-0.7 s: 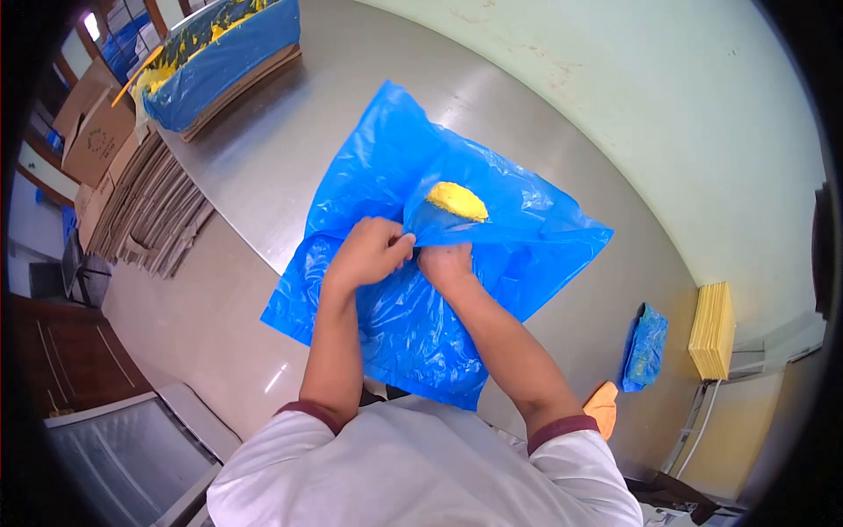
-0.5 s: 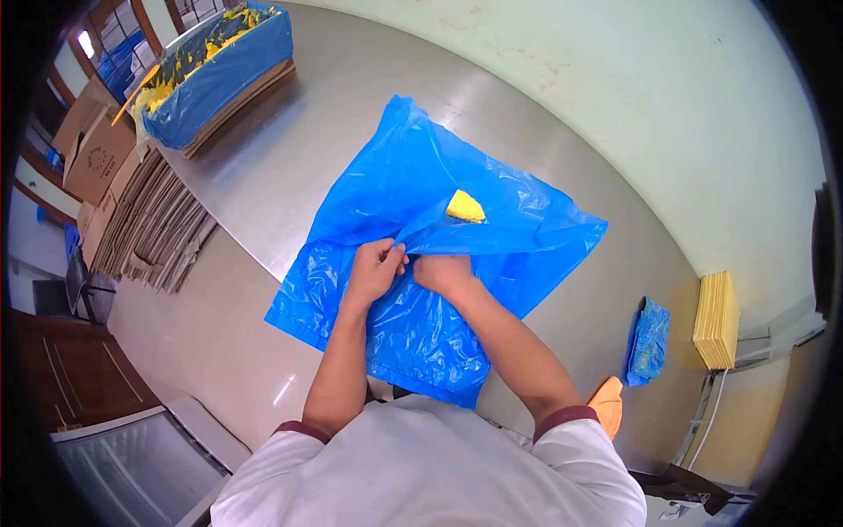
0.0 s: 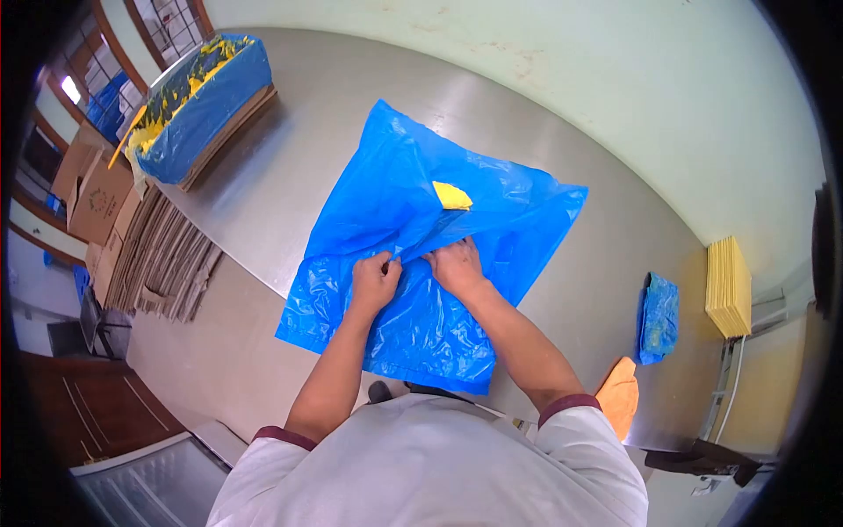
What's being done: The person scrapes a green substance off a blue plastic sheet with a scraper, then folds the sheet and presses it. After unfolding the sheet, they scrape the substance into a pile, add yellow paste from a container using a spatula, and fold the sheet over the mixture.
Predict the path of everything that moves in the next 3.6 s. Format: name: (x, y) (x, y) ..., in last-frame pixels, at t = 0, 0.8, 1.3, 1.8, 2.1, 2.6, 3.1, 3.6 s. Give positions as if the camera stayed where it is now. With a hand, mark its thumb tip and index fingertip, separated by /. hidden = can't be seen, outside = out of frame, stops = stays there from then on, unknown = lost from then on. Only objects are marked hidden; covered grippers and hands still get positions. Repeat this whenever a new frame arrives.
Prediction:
blue plastic sheet: (424, 248) (389, 224) (364, 197) (350, 193) (330, 183) (315, 150) (337, 193) (389, 199)
yellow spatula: (128, 136) (128, 136) (128, 136) (128, 136) (128, 136) (126, 137) outside (553, 231)
left hand: (397, 259)/(389, 271) (352, 220)/(361, 226) (323, 181)/(326, 188) (329, 188)/(333, 196) (325, 189)/(330, 178) (325, 211)/(330, 189) (333, 200)/(337, 180) (368, 167)/(378, 160)
right hand: (424, 256)/(427, 241) (428, 424)/(423, 394) (544, 404)/(544, 385) (452, 196)/(455, 166) (110, 191)/(115, 189) (114, 150)/(114, 155) (150, 17)/(163, 6) (558, 269)/(545, 271)

